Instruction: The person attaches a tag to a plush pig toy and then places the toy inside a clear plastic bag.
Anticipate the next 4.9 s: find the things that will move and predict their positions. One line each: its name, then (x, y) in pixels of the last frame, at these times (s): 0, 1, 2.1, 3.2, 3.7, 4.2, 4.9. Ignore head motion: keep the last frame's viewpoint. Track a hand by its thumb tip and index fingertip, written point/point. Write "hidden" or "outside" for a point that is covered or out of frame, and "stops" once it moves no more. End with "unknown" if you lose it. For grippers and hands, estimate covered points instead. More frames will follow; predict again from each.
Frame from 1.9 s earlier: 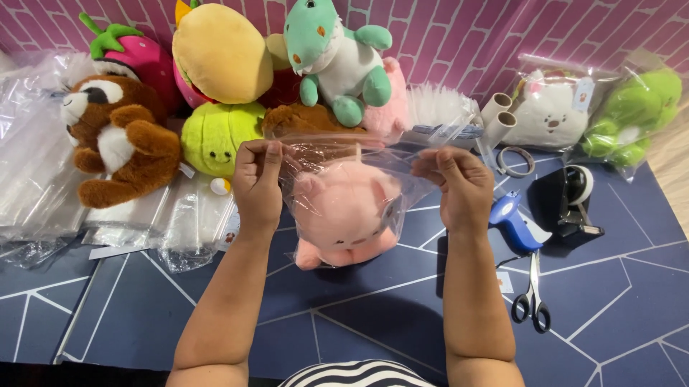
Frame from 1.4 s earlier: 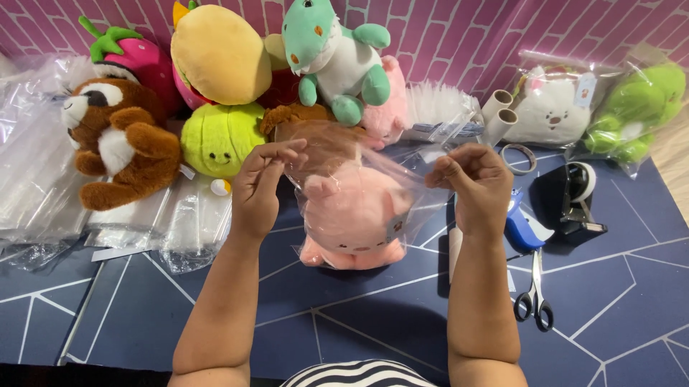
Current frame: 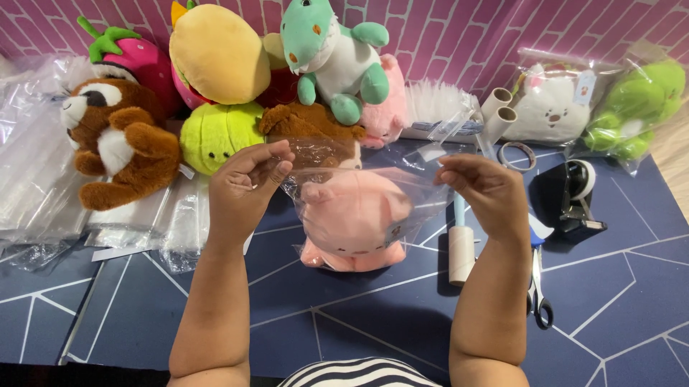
pink plush pig in clear plastic bag: (353, 217) (354, 214) (355, 208) (382, 235) (390, 223) stops
left hand: (289, 160)/(285, 144) (300, 179)/(286, 154) (292, 157)/(292, 153) (314, 287)/(325, 286) (330, 282)/(336, 278) (327, 272)/(330, 270) (325, 269)/(314, 255)
right hand: (444, 174)/(441, 164) (434, 174)/(443, 155) (437, 157)/(441, 158) (425, 302)/(421, 300) (429, 294)/(428, 290) (431, 284)/(430, 286) (414, 295)/(418, 283)

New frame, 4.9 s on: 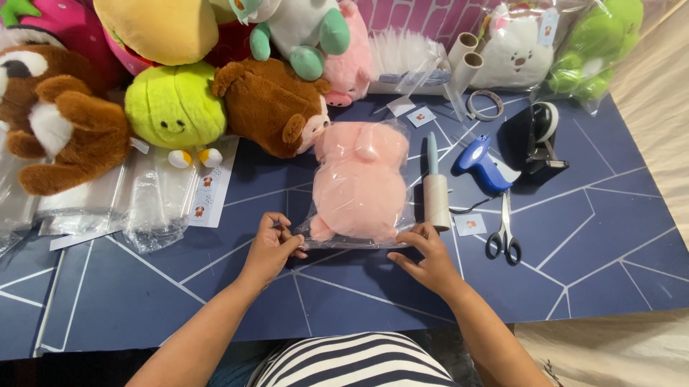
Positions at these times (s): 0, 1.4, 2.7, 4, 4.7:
left hand: (301, 238)/(288, 225) (348, 239)/(365, 244) (325, 259)/(316, 239) (309, 236)/(295, 234) (301, 231)/(269, 209)
right hand: (391, 253)/(394, 241) (399, 242)/(394, 241) (414, 234)/(409, 233) (396, 248)/(387, 238) (364, 247)/(361, 244)

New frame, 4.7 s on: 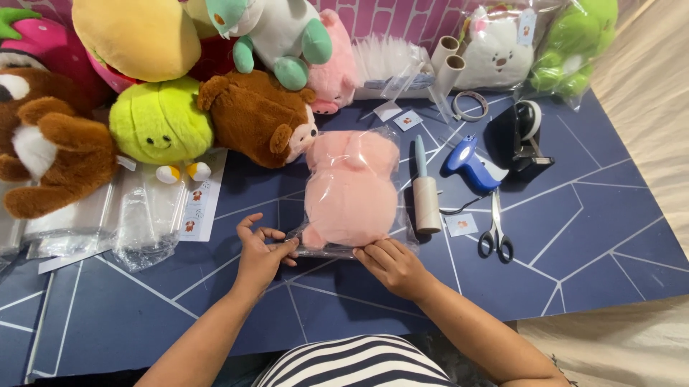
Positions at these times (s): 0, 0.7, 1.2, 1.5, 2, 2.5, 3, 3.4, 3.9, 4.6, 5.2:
small piece of clear tape: hidden hidden hidden hidden hidden (538, 157) (539, 164) (488, 191) (359, 240) hidden hidden
left hand: (295, 240)/(262, 219) (340, 258)/(352, 262) (348, 246)/(362, 244) (349, 245)/(358, 246) (352, 243)/(361, 244) stops
right hand: (358, 253)/(356, 250) (362, 252)/(358, 249) (368, 262)/(363, 241) (577, 125)/(556, 132) (531, 130)/(530, 144) (544, 155)/(538, 171) (536, 168)/(538, 170) (489, 201)/(486, 195) (349, 245)/(357, 240) (360, 240)/(376, 248) (368, 243)/(387, 252)

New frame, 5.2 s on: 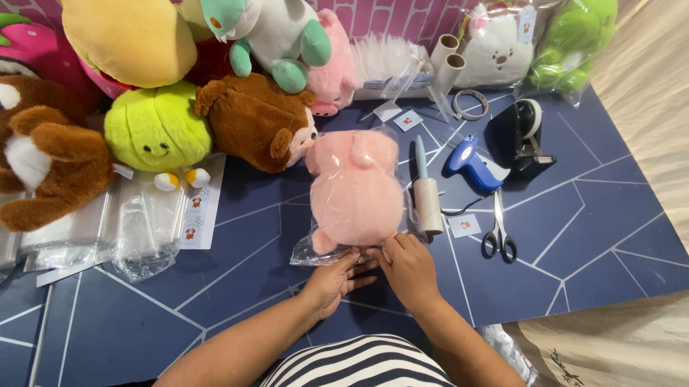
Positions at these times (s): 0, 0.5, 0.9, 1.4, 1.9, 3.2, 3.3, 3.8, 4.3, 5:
pink plush pig in clear plastic bag: (355, 193) (355, 198) (355, 198) (357, 203) (350, 212) (344, 227) (342, 235) (333, 236) (343, 236) (343, 236)
lint roller with light blue handle: (424, 189) (424, 189) (424, 189) (424, 189) (424, 189) (424, 189) (424, 189) (424, 189) (442, 173) (447, 185)
left hand: (360, 249)/(367, 248) (357, 288)/(356, 269) (272, 271)/(273, 233) (329, 226)/(345, 215) (325, 224)/(317, 192) (315, 247)/(322, 235) (310, 256)/(316, 245) (254, 230)/(257, 214) (287, 232)/(271, 204) (283, 239)/(271, 210)
right hand: (373, 251)/(392, 261) (416, 230)/(423, 226) (441, 250)/(417, 242) (403, 250)/(394, 236) (426, 229)/(426, 179) (388, 272)/(390, 245) (385, 284)/(385, 251) (412, 241)/(394, 230) (407, 206)/(406, 194) (410, 219)/(404, 201)

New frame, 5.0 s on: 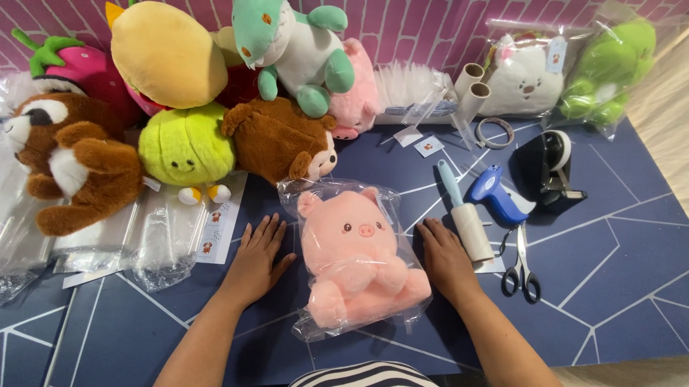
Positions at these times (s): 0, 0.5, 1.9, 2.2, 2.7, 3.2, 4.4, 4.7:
left hand: (295, 255)/(285, 225) (295, 257)/(285, 227) (318, 257)/(312, 229) (322, 279)/(307, 215) (267, 169)/(274, 181) (269, 177)/(264, 164) (298, 209)/(294, 196) (294, 197)/(287, 199)
right hand: (426, 244)/(420, 224) (425, 242)/(420, 225) (433, 203)/(418, 198) (429, 185)/(423, 191) (440, 180)/(435, 180) (455, 177)/(447, 180) (461, 187)/(447, 179) (439, 197)/(442, 196)

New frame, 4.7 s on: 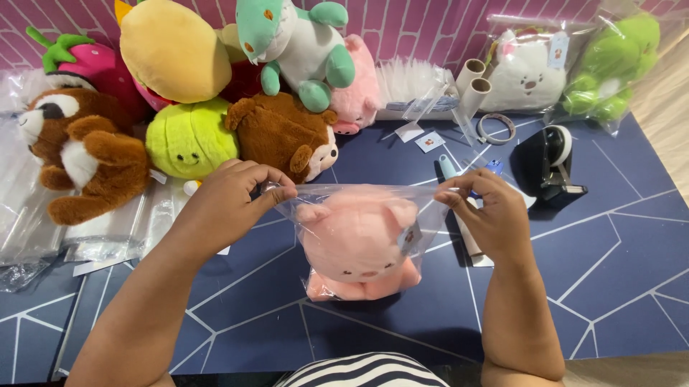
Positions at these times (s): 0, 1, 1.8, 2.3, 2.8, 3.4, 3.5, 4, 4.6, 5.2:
left hand: (296, 186)/(290, 188) (364, 180)/(355, 192) (373, 219)/(328, 209) (327, 214)/(279, 219) (336, 200)/(318, 200) (320, 200)/(281, 193) (316, 198)/(277, 195) (310, 189)/(286, 194) (310, 194)/(283, 197) (309, 188)/(286, 194)
right hand: (438, 188)/(441, 187) (391, 159)/(391, 162) (373, 220)/(391, 196) (387, 207)/(412, 213) (389, 214)/(413, 201) (444, 188)/(431, 171) (446, 184)/(444, 182) (445, 194)/(438, 163) (468, 181)/(476, 134) (448, 179)/(457, 179)

